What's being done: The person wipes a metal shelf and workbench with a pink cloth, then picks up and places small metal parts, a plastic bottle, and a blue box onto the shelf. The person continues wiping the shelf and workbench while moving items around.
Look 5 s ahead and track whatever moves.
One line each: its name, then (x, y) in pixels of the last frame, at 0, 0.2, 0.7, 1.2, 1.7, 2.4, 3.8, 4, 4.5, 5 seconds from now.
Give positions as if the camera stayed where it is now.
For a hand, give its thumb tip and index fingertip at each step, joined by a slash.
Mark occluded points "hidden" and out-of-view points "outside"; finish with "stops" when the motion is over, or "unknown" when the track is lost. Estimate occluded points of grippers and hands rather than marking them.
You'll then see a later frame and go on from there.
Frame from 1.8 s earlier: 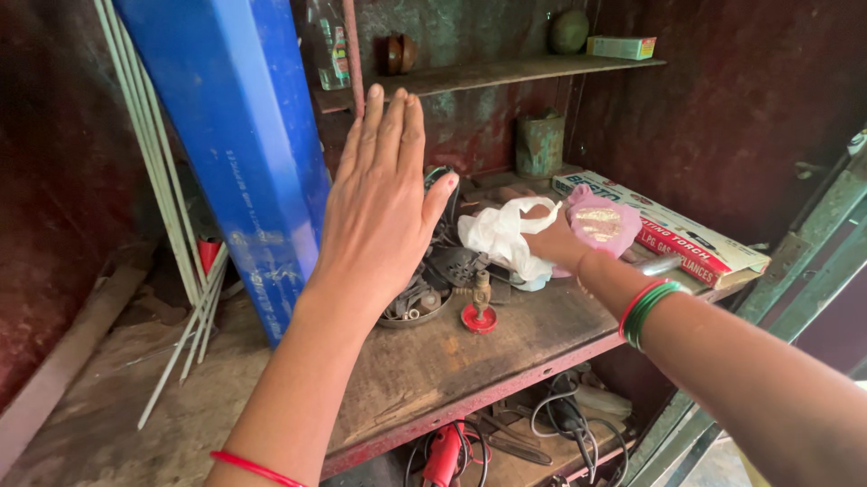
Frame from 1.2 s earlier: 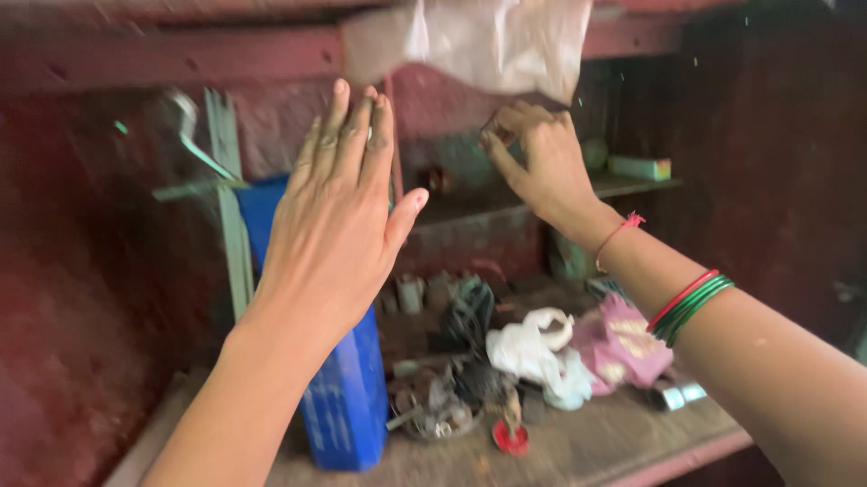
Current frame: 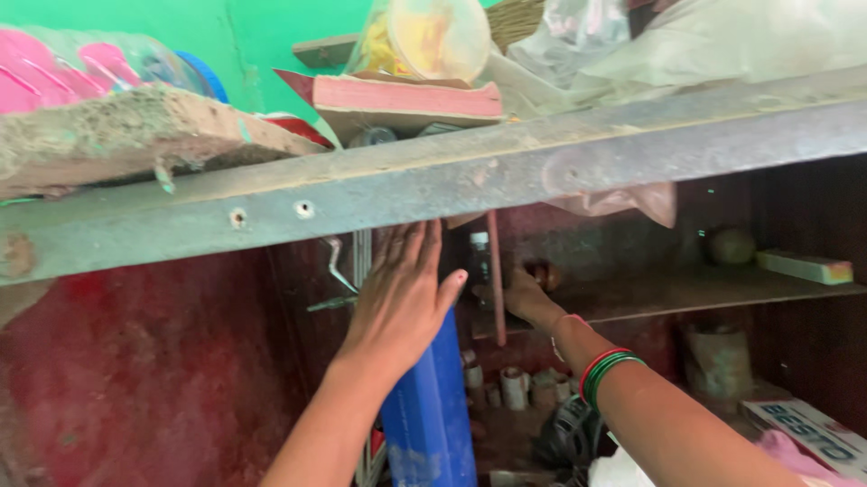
clear plastic bottle with white cap: (481, 271) (481, 271) (507, 264) (556, 279) (543, 375) (511, 402) hidden (482, 403) (481, 422) (482, 428)
left hand: (464, 269)/(430, 215) (463, 271)/(428, 222) (457, 272)/(419, 224) (462, 276)/(425, 222) (523, 360)/(482, 285) (507, 380)/(470, 306) (457, 387)/(419, 302) (443, 395)/(402, 313) (389, 444)/(344, 366) (402, 482)/(357, 394)
right hand: (477, 291)/(499, 255) (478, 292)/(483, 280) (486, 286)/(512, 249) (553, 293)/(561, 263) (551, 397)/(553, 338) (498, 422)/(506, 372) (479, 455)/(468, 430) (490, 445)/(494, 401) (473, 441)/(478, 396) (472, 410)/(477, 378)

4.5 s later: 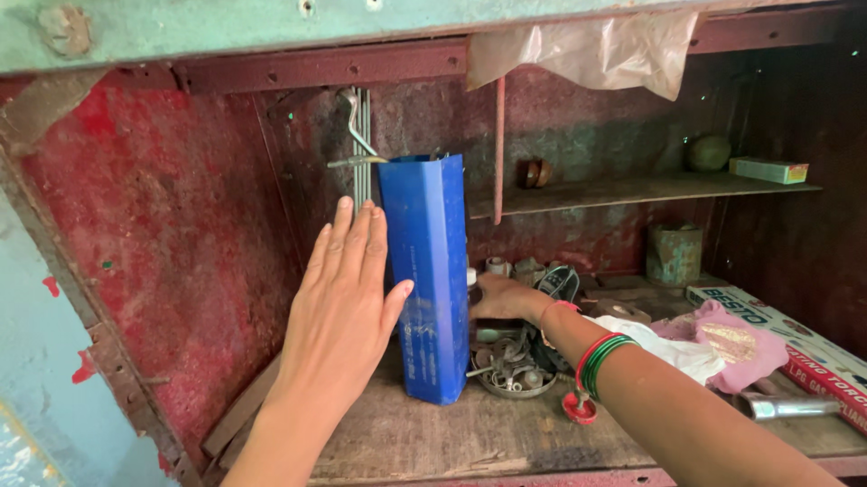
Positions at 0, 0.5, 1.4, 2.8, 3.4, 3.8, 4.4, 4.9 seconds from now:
small round copper pot: (534, 173) (534, 173) (534, 173) (534, 173) (546, 174) (544, 176) (538, 179) (650, 149)
left hand: (411, 279)/(372, 211) (422, 308)/(383, 237) (441, 301)/(405, 226) (563, 216)/(537, 146) (566, 225)/(539, 161) (573, 225)/(547, 159) (582, 227)/(556, 164) (675, 222)/(657, 155)
right hand: (464, 319)/(469, 286) (466, 292)/(470, 268) (466, 286)/(460, 252) (534, 201)/(537, 158) (535, 201)/(536, 153) (527, 202)/(522, 169) (515, 199)/(514, 175) (616, 163)/(637, 135)

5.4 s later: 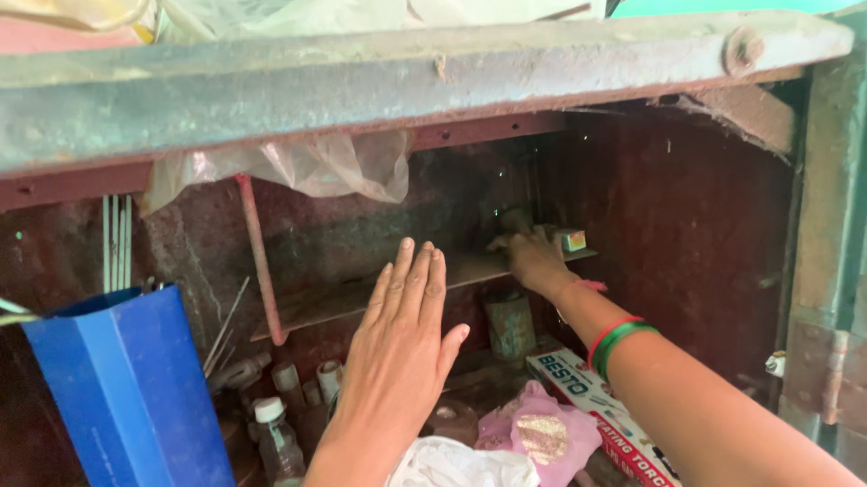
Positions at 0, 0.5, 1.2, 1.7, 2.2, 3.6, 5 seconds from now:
pink cloth: (539, 432) (539, 432) (474, 371) (414, 302) (445, 252) (450, 247) (444, 265)
left hand: (468, 325)/(432, 253) (424, 365)/(389, 293) (339, 361)/(296, 281) (314, 350)/(271, 273) (335, 338)/(298, 280) (343, 304)/(305, 245) (307, 349)/(274, 278)
right hand: (507, 255)/(491, 245) (457, 344)/(453, 334) (468, 345)/(479, 323) (402, 295)/(413, 251) (451, 261)/(447, 250) (447, 261)/(444, 259) (464, 284)/(464, 264)

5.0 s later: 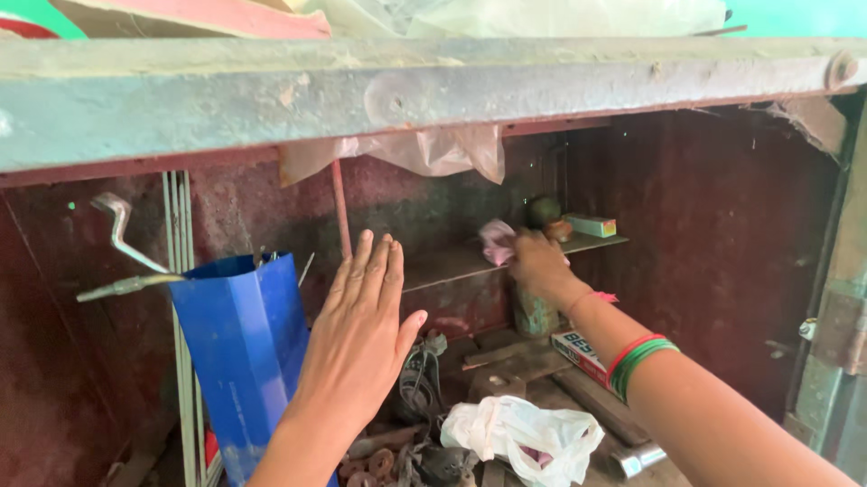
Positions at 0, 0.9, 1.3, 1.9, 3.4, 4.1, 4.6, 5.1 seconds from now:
pink cloth: (499, 242) (499, 234) (462, 253) (463, 242) (531, 228) (506, 244) (476, 244) (494, 228)
left hand: (423, 310)/(390, 245) (458, 299)/(398, 253) (458, 307)/(395, 258) (454, 306)/(391, 257) (442, 263)/(406, 230) (441, 267)/(406, 235) stops
right hand: (510, 262)/(508, 243) (504, 249)/(509, 236) (483, 270)/(464, 249) (491, 257)/(470, 240) (523, 237)/(536, 237) (523, 258)/(525, 243) (498, 261)/(489, 246) (480, 241)/(492, 238)

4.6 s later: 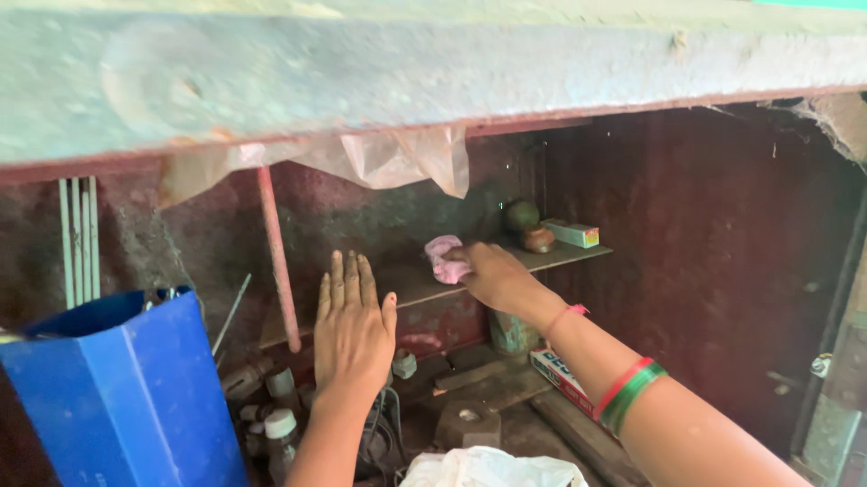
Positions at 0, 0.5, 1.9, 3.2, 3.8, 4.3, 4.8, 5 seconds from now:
pink cloth: (447, 258) (466, 239) (389, 256) (365, 293) (374, 301) (377, 291) (335, 353) (400, 405)
left hand: (393, 294)/(358, 256) (394, 294)/(358, 259) (279, 372)/(248, 278) (326, 375)/(291, 293) (350, 373)/(310, 295) (329, 397)/(280, 316) (338, 423)/(276, 331) (385, 435)/(328, 343)
right hand: (471, 278)/(462, 260) (453, 252)/(467, 248) (401, 268)/(382, 255) (414, 288)/(388, 278) (418, 280)/(394, 274) (393, 304)/(381, 290) (380, 336)/(341, 325) (416, 333)/(381, 334)

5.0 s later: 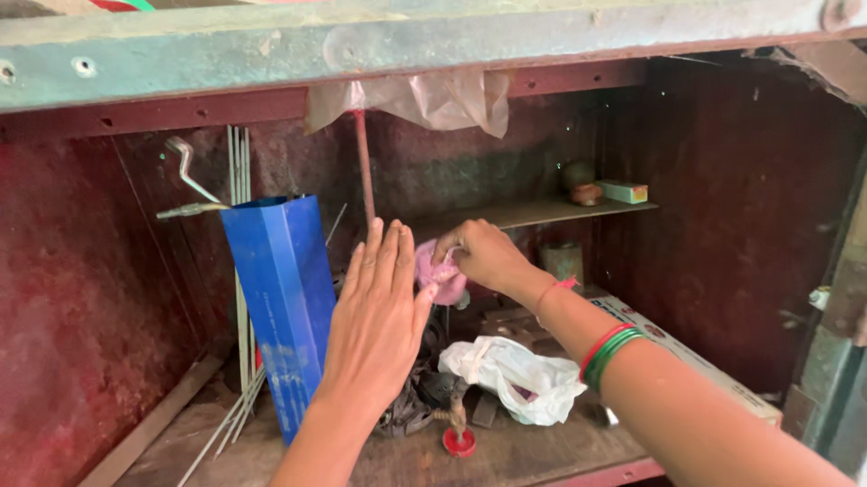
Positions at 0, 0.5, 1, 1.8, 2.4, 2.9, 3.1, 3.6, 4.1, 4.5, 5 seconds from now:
pink cloth: (440, 271) (517, 274) (517, 302) (553, 346) stops
white plastic bag: (515, 376) (515, 376) (515, 376) (500, 364) (486, 294) (455, 198) (449, 191) (442, 203) (430, 200) (434, 200) (432, 209)
left hand: (430, 287)/(399, 228) (464, 313)/(435, 255) (432, 347)/(405, 304) (426, 357)/(394, 317) (422, 360)/(390, 318) (413, 253)/(374, 196) (410, 249)/(377, 194) (409, 232)/(380, 180) (414, 226)/(390, 185) (420, 237)/(398, 192) (419, 238)/(395, 191)
right hand: (460, 253)/(434, 251) (526, 283)/(519, 258) (523, 313)/(528, 280) (503, 409)/(455, 321) (505, 286)/(483, 260) (482, 184)/(468, 164) (469, 171)/(470, 143) (425, 222)/(434, 207) (429, 221)/(443, 197) (452, 207)/(447, 199) (447, 213)/(447, 207)

